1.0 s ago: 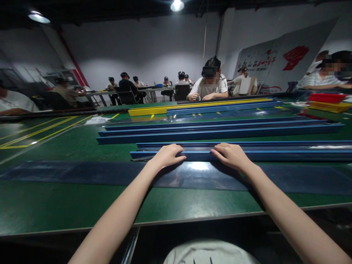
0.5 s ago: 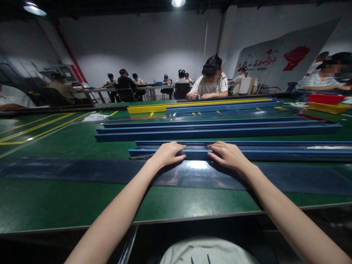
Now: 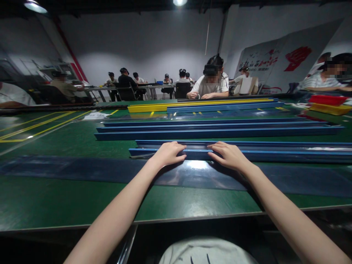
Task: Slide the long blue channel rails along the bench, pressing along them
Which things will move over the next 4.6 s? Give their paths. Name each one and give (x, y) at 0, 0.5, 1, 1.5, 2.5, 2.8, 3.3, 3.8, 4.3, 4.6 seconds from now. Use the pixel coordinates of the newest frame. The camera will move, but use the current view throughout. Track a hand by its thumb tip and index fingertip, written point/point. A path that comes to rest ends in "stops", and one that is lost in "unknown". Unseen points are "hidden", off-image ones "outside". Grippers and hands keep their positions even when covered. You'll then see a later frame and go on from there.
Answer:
long blue channel rail: (252, 153) (250, 153) (250, 153) (246, 152) (240, 151) (239, 152) (242, 151) stops
left hand: (185, 156)/(188, 148) (186, 155)/(187, 148) (187, 155)/(187, 148) (184, 155)/(178, 154) (170, 144)/(169, 151) (175, 147)/(173, 149) (173, 158)/(176, 149) (174, 157)/(168, 157) stops
right hand: (209, 153)/(207, 150) (208, 154)/(207, 150) (208, 154)/(207, 151) (206, 155)/(204, 150) (190, 155)/(193, 154) (189, 154)/(192, 154) (191, 156)/(192, 152) stops

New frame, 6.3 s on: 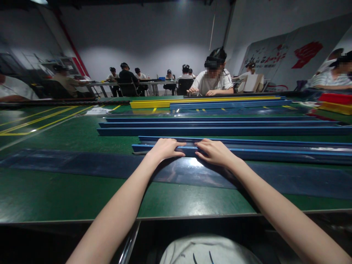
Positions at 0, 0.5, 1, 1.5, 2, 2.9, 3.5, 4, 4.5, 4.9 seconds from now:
left hand: (185, 155)/(186, 143) (185, 155)/(186, 143) (187, 155)/(188, 143) (187, 154)/(188, 143) (189, 155)/(191, 143) (184, 154)/(181, 144) (180, 153)/(169, 149) (181, 151)/(166, 147) (182, 150)/(164, 149) (181, 150)/(167, 149)

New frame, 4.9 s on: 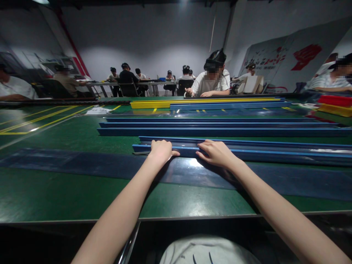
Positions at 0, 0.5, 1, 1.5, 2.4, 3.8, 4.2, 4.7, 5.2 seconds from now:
long blue channel rail: (254, 152) (254, 152) (254, 151) (251, 151) (245, 150) stops
left hand: (181, 151)/(167, 149) (180, 154)/(168, 149) (179, 155)/(170, 148) (181, 155)/(172, 147) (166, 141)/(166, 137) (157, 145)/(157, 139) (157, 143)/(160, 139) (168, 143)/(166, 147) (166, 144)/(165, 148)
right hand: (197, 153)/(200, 151) (197, 153)/(199, 151) (196, 152)/(199, 152) (199, 151)/(202, 153) (205, 151)/(208, 155) stops

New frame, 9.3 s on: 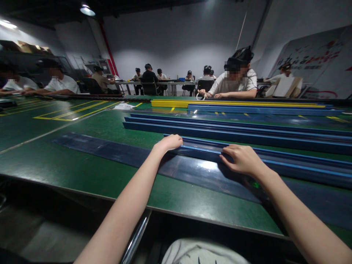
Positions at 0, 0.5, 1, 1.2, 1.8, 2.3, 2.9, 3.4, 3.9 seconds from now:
long blue channel rail: (270, 161) (270, 161) (270, 161) (270, 161) (270, 161) (270, 161) (270, 161) (271, 161) (281, 162)

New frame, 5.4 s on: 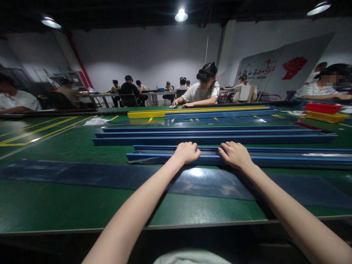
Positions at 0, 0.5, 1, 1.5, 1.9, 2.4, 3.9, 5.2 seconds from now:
long blue channel rail: (252, 157) (235, 153) (229, 152) (214, 151) (211, 152) (195, 150) (198, 145) (192, 139)
left hand: (198, 150)/(195, 149) (174, 146)/(174, 146) (165, 145)/(164, 146) (185, 143)/(182, 144) (183, 145)/(180, 145) (158, 143)/(158, 143) (167, 139)/(166, 137) (162, 134)/(162, 134)
right hand: (218, 149)/(222, 151) (210, 147)/(213, 148) (220, 145)/(222, 147) (197, 144)/(202, 146) (190, 145)/(195, 146) (209, 143)/(213, 145) (211, 142)/(212, 137) (205, 135)/(209, 135)

